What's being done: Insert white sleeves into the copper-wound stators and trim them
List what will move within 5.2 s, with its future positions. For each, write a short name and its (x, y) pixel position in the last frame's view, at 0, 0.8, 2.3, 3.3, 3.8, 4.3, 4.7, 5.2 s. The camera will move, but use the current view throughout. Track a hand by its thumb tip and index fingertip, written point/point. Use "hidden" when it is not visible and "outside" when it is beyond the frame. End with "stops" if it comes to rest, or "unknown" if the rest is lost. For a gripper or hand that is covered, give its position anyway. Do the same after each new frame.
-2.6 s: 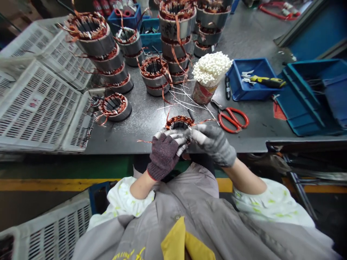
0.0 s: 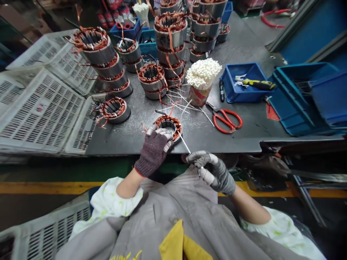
thin white sleeve: (185, 110) (185, 111) (184, 110) (182, 110) (176, 104) (170, 97) stops
thin white sleeve: (184, 143) (178, 139) (180, 135) (167, 124) (187, 112) (185, 105) stops
thin white sleeve: hidden hidden hidden hidden hidden (200, 92) (183, 146) (178, 147)
left hand: (170, 142)/(173, 137) (174, 137)/(170, 126) (176, 142)/(179, 136) (159, 144)/(164, 136) (166, 143)/(170, 139) (172, 141)/(173, 135) stops
right hand: (198, 171)/(197, 168) (179, 142)/(180, 140) (178, 140)/(180, 142) (173, 141)/(167, 133) (206, 94)/(205, 93) (220, 97)/(216, 90) (195, 167)/(190, 169) (192, 166)/(188, 170)

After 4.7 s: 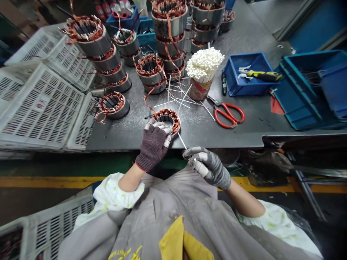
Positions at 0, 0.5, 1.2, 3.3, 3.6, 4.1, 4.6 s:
copper-wound stator: (165, 124) (165, 123) (164, 123) (172, 128) stops
red-handled scissors: (224, 112) (224, 112) (224, 112) hidden (219, 133) (203, 140) (208, 137)
thin white sleeve: (169, 91) (168, 90) (169, 90) (177, 124) (174, 121) (171, 116) (171, 123)
thin white sleeve: (184, 98) (184, 97) (184, 99) (190, 100) (191, 101) (176, 111) hidden
thin white sleeve: (182, 141) (177, 141) (175, 133) (201, 117) (199, 114) (189, 99) (189, 98)
right hand: (194, 161)/(189, 164) (191, 160)/(187, 165) (178, 134)/(180, 134) unknown

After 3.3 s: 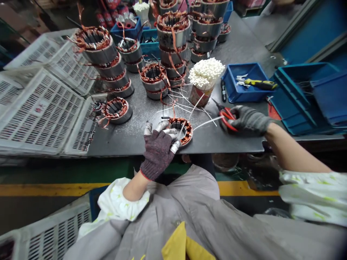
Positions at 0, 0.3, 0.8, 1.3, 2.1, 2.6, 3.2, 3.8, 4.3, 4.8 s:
copper-wound stator: (178, 134) (178, 131) (176, 132) (176, 132) (176, 132) (175, 133) (144, 134) (107, 100) stops
copper-wound stator: (153, 77) (153, 77) (153, 77) (153, 77) (153, 77) (153, 77) (153, 77) (153, 77) (156, 89) (171, 125)
red-handled scissors: hidden (222, 139) (205, 145) (211, 142) (201, 144) (217, 118) (225, 120) stops
thin white sleeve: (182, 129) (179, 127) (176, 122) (176, 128) hidden hidden hidden hidden hidden hidden
thin white sleeve: (195, 107) (196, 107) (181, 117) hidden hidden hidden hidden hidden hidden hidden
thin white sleeve: (206, 123) (203, 120) (194, 106) (193, 104) (173, 124) hidden hidden hidden hidden hidden
left hand: (178, 141)/(177, 139) (176, 140)/(175, 139) (175, 140)/(174, 140) (175, 141)/(174, 140) (166, 137)/(171, 136) (186, 148)/(180, 138) (151, 144)/(146, 131) (145, 88)/(137, 70) (165, 102)/(153, 104) (167, 135)/(173, 130)

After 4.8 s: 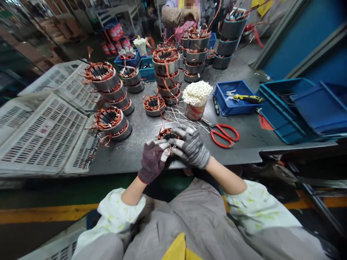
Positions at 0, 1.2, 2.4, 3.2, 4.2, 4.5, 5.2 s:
thin white sleeve: hidden hidden hidden (186, 159) (179, 150) (180, 150) (188, 145)
left hand: (166, 151)/(171, 146) (175, 159)/(178, 151) (174, 153)/(175, 145) (175, 153)/(175, 146) (175, 151)/(176, 146) stops
right hand: (175, 147)/(171, 139) (172, 154)/(171, 148) unknown

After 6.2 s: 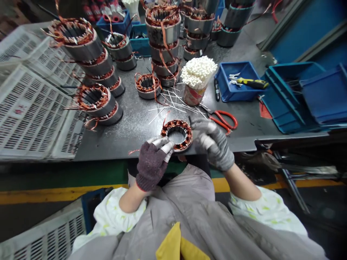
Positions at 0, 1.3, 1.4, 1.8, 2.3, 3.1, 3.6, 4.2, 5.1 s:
copper-wound stator: (177, 135) (163, 128) (162, 128) (163, 128) (163, 127) (163, 127) (163, 128) (160, 126) (160, 130)
thin white sleeve: (157, 116) (190, 110) (189, 106) (189, 107) (189, 107) (188, 108) (189, 108) (191, 105) (184, 105)
thin white sleeve: hidden hidden (187, 124) (179, 146) (179, 144) (173, 135) (176, 135) (160, 135) (184, 122)
left hand: (172, 151)/(177, 143) (167, 142)/(171, 136) (167, 141)/(170, 134) (168, 140)/(169, 134) (168, 139)/(168, 135) (170, 138)/(172, 132) (172, 137)/(171, 133) (173, 136)/(170, 135) (153, 142)/(157, 137)

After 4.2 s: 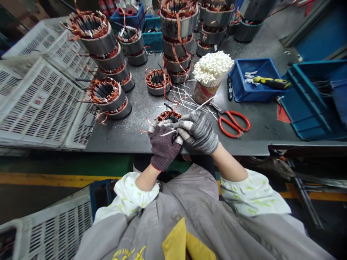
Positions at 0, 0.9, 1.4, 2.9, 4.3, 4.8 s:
thin white sleeve: (203, 105) (195, 104) hidden (174, 88) stops
thin white sleeve: (169, 133) (194, 122) (196, 109) (189, 98) (189, 100) (189, 101)
thin white sleeve: hidden hidden hidden (187, 143) (178, 133) (178, 134)
left hand: (181, 135)/(179, 133) (161, 139)/(165, 135) (170, 141)/(174, 137) (174, 137)/(175, 131) stops
right hand: (180, 132)/(176, 128) (173, 131)/(170, 134) (213, 95)/(212, 93) (199, 160)/(197, 161) (180, 133)/(182, 135) (180, 133)/(181, 134)

